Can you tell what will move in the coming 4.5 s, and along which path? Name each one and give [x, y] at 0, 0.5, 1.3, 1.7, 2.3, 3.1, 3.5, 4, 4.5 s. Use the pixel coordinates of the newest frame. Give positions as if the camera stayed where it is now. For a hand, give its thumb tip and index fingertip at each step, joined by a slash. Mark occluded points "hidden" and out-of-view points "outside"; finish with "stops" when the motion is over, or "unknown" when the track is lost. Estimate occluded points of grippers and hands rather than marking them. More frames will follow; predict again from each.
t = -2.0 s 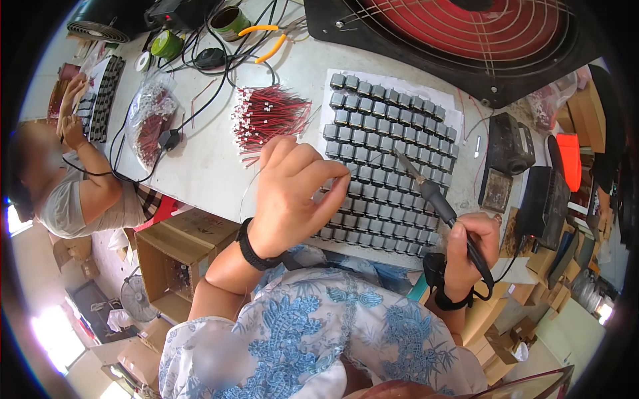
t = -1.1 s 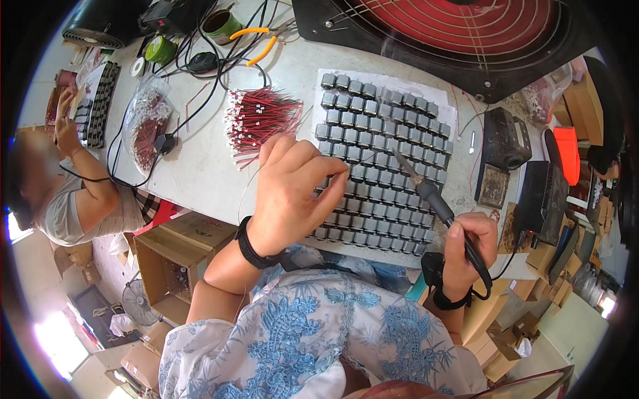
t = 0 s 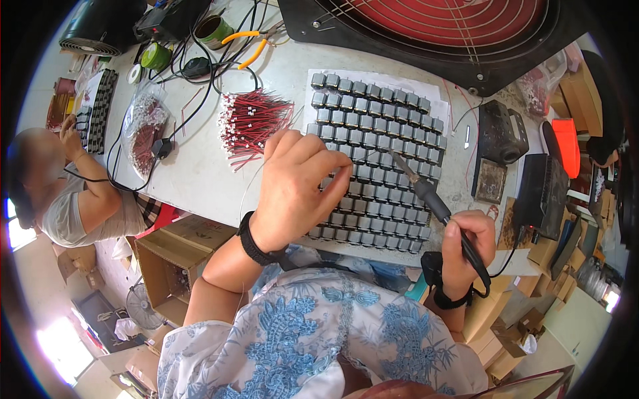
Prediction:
black soldering iron: [433, 201] [438, 202] [444, 205] [441, 205] [435, 202] [448, 206] [453, 208] stops
thin solder wire: [354, 164] [361, 162] [373, 160] [374, 159] [363, 151] [384, 158] [384, 156] [397, 156] [404, 157]
left hand: [341, 170]/[342, 166] [345, 167]/[351, 164] [358, 166]/[363, 164] [360, 163]/[365, 161] [348, 156]/[356, 154] [370, 163]/[377, 160] [369, 160]/[375, 158] [382, 161]/[389, 161] [389, 162]/[397, 161]
right hand: [449, 225]/[457, 220] [453, 226]/[462, 223] [457, 230]/[467, 225] [454, 230]/[464, 225] [448, 227]/[458, 222] [460, 231]/[469, 226] [465, 232]/[474, 229] stops

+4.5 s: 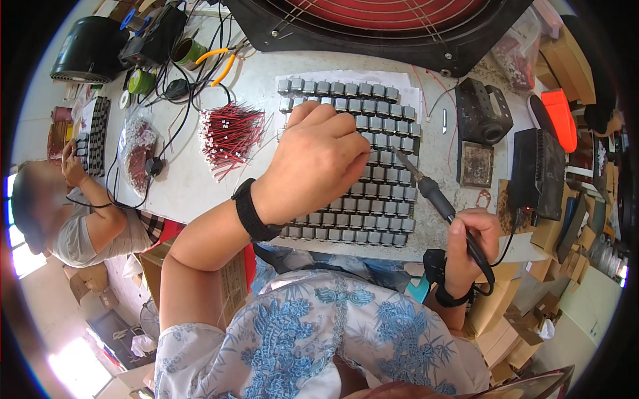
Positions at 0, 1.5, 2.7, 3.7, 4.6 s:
black soldering iron: [436, 199] [446, 200] [445, 200] [448, 201] [452, 204]
thin solder wire: [371, 149] [381, 147] [385, 148] [390, 149] [405, 149]
left hand: [357, 156]/[364, 154] [367, 152]/[372, 149] [371, 152]/[376, 149] [377, 152]/[381, 151] [393, 153]/[396, 151]
right hand: [452, 223]/[461, 219] [460, 225]/[469, 221] [459, 225]/[468, 222] [462, 225]/[472, 222] [465, 228]/[474, 225]

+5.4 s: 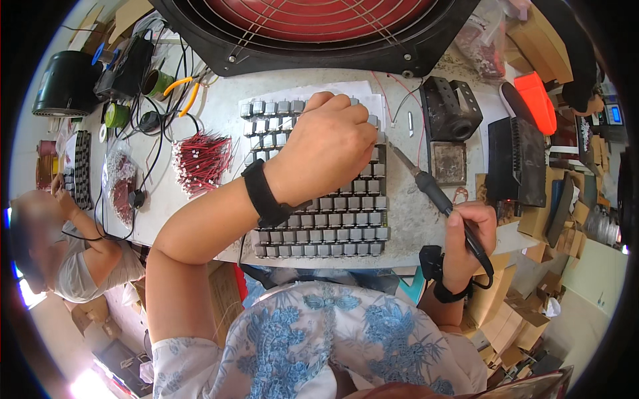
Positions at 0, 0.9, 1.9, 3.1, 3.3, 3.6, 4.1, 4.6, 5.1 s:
black soldering iron: [434, 194] [427, 192] [420, 190] [427, 191] [419, 191] [413, 189] [414, 189] [409, 187] [402, 187]
thin solder wire: [378, 138] [372, 139] [366, 141] [354, 138] [352, 141] [356, 142] [351, 141] [352, 140] [344, 140]
left hand: [365, 146]/[365, 144] [358, 144]/[360, 141] [354, 147]/[355, 143] [341, 141]/[344, 137] [341, 145]/[342, 142] [344, 149]/[346, 144] [339, 145]/[340, 141] [342, 148]/[343, 142] [333, 147]/[335, 143]
right hand: [449, 215]/[458, 212] [442, 213]/[452, 210] [435, 210]/[445, 208] [442, 214]/[452, 209] [436, 213]/[446, 208] [430, 210]/[440, 207] [431, 210]/[442, 207] [426, 210]/[437, 205] [420, 211]/[432, 206]

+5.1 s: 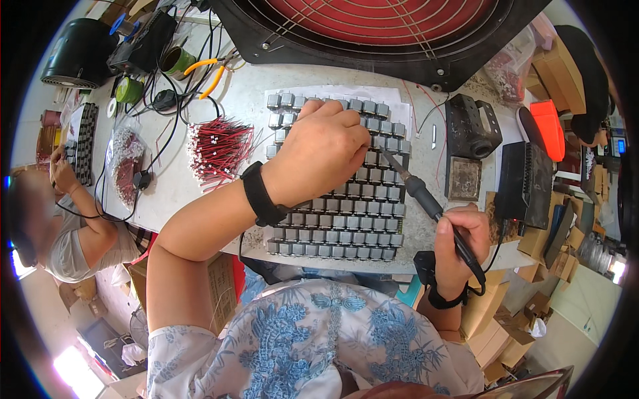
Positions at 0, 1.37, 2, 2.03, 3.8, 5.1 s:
black soldering iron: [423, 198] [421, 198] [418, 197] [420, 196] [406, 195] [407, 192]
thin solder wire: [370, 145] [371, 145] [371, 145] [371, 145] [359, 143] [354, 140]
left hand: [359, 150]/[362, 146] [359, 151]/[362, 147] [361, 151]/[364, 147] [359, 150]/[362, 145] [349, 150]/[352, 145] [342, 146]/[347, 139]
right hand: [438, 222]/[449, 218] [436, 220]/[447, 217] [433, 220]/[443, 216] [435, 220]/[446, 216] [423, 217]/[434, 213] [422, 216]/[434, 210]

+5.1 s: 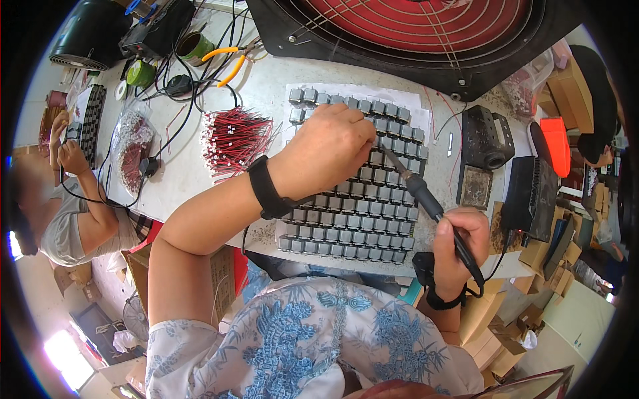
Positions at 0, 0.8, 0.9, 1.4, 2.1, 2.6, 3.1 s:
black soldering iron: [425, 198] [432, 195] [441, 197] [447, 197] [472, 208] [468, 189] [476, 193]
thin solder wire: [375, 142] [357, 173] [355, 177] [341, 201] [290, 151] stops
left hand: [364, 147]/[369, 140] [375, 256]/[395, 249] [365, 241]/[386, 236] [322, 201]/[336, 202] [274, 150]/[278, 148] [273, 145]/[278, 144] [279, 152]/[282, 149]
right hand: [438, 222]/[450, 218] [394, 247]/[405, 239] [403, 243]/[414, 239] [414, 236]/[425, 234] [447, 242]/[460, 205] [453, 203]/[470, 202] [460, 205]/[481, 207]

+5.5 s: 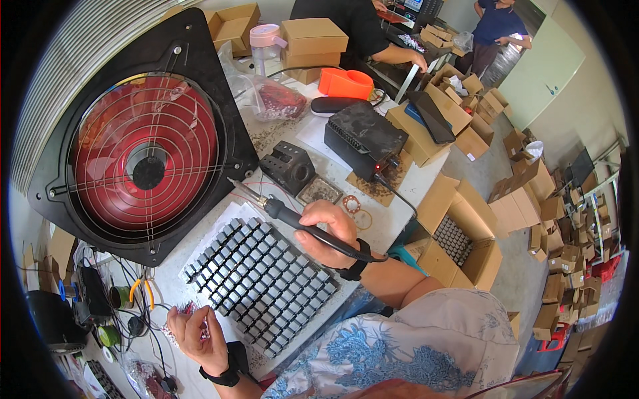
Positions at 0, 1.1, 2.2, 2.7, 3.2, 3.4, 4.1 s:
black soldering iron: [290, 216] [357, 186] [314, 174] stops
thin solder wire: [211, 307] [216, 307] [209, 302] [211, 302] [209, 305] [208, 303] [173, 295]
left hand: [205, 315]/[204, 312] [213, 314]/[210, 311] [210, 311]/[206, 307] [212, 309]/[209, 308] [207, 311]/[203, 309] [204, 309]/[204, 308] [171, 305]/[168, 297]
right hand: [296, 235]/[305, 219] [392, 191]/[387, 187] [339, 174]/[333, 165] [341, 192]/[336, 172] [389, 291]/[358, 278] [429, 124]/[420, 111] [388, 118]/[381, 125]

